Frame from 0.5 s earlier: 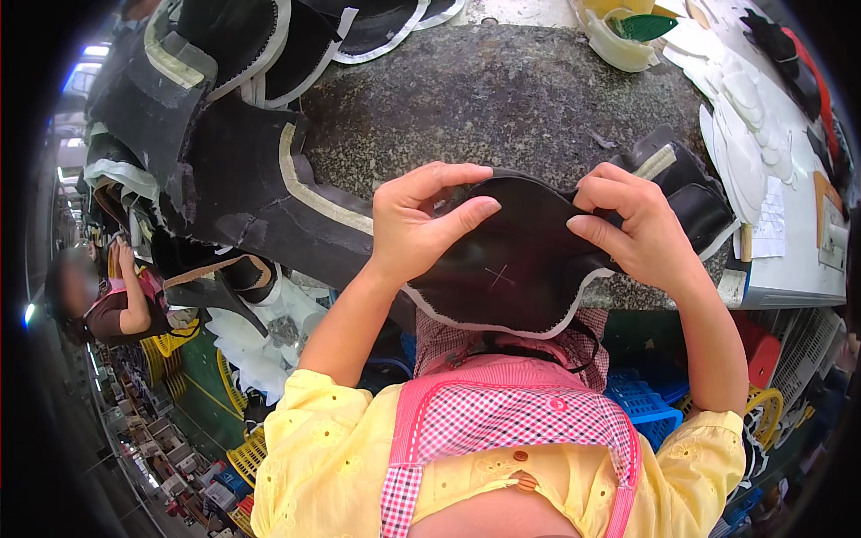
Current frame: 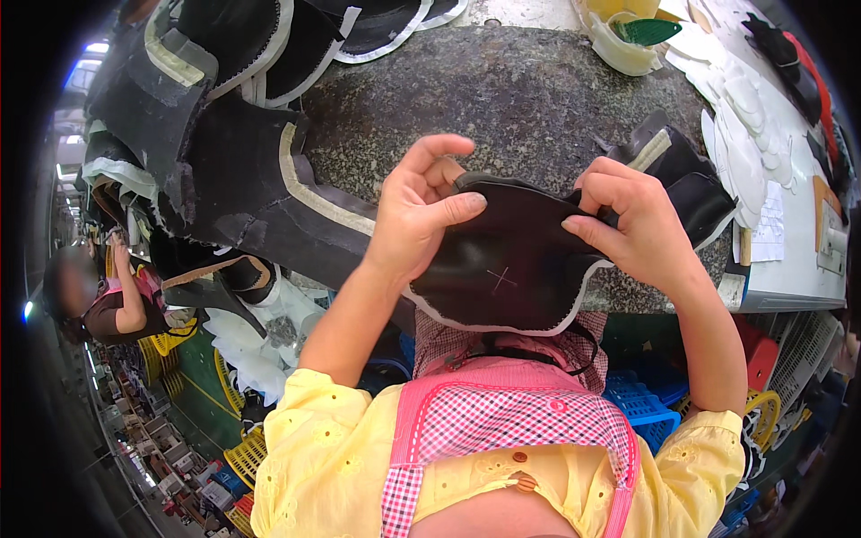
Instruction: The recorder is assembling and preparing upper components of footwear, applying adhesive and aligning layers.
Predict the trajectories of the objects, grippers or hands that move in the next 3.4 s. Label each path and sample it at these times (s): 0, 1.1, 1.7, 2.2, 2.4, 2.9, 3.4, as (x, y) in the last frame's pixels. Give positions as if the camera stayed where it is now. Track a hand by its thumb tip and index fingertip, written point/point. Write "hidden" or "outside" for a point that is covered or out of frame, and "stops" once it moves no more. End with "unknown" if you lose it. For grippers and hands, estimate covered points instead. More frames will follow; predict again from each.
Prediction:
black leather boot upper with white trim: (549, 242) (555, 269) (550, 257) (562, 263) (570, 253) (569, 263) (554, 279)
left hand: (471, 198)/(457, 131) (521, 257)/(506, 205) (531, 261)/(513, 247) (536, 265)/(522, 210) (551, 259)/(529, 219) (554, 261)/(560, 227) (571, 258)/(588, 239)
right hand: (575, 225)/(599, 214) (547, 239)/(572, 223) (566, 237)/(582, 212) (552, 225)/(555, 208) (583, 215)/(580, 176) (689, 269)/(690, 206) (659, 350)/(643, 347)

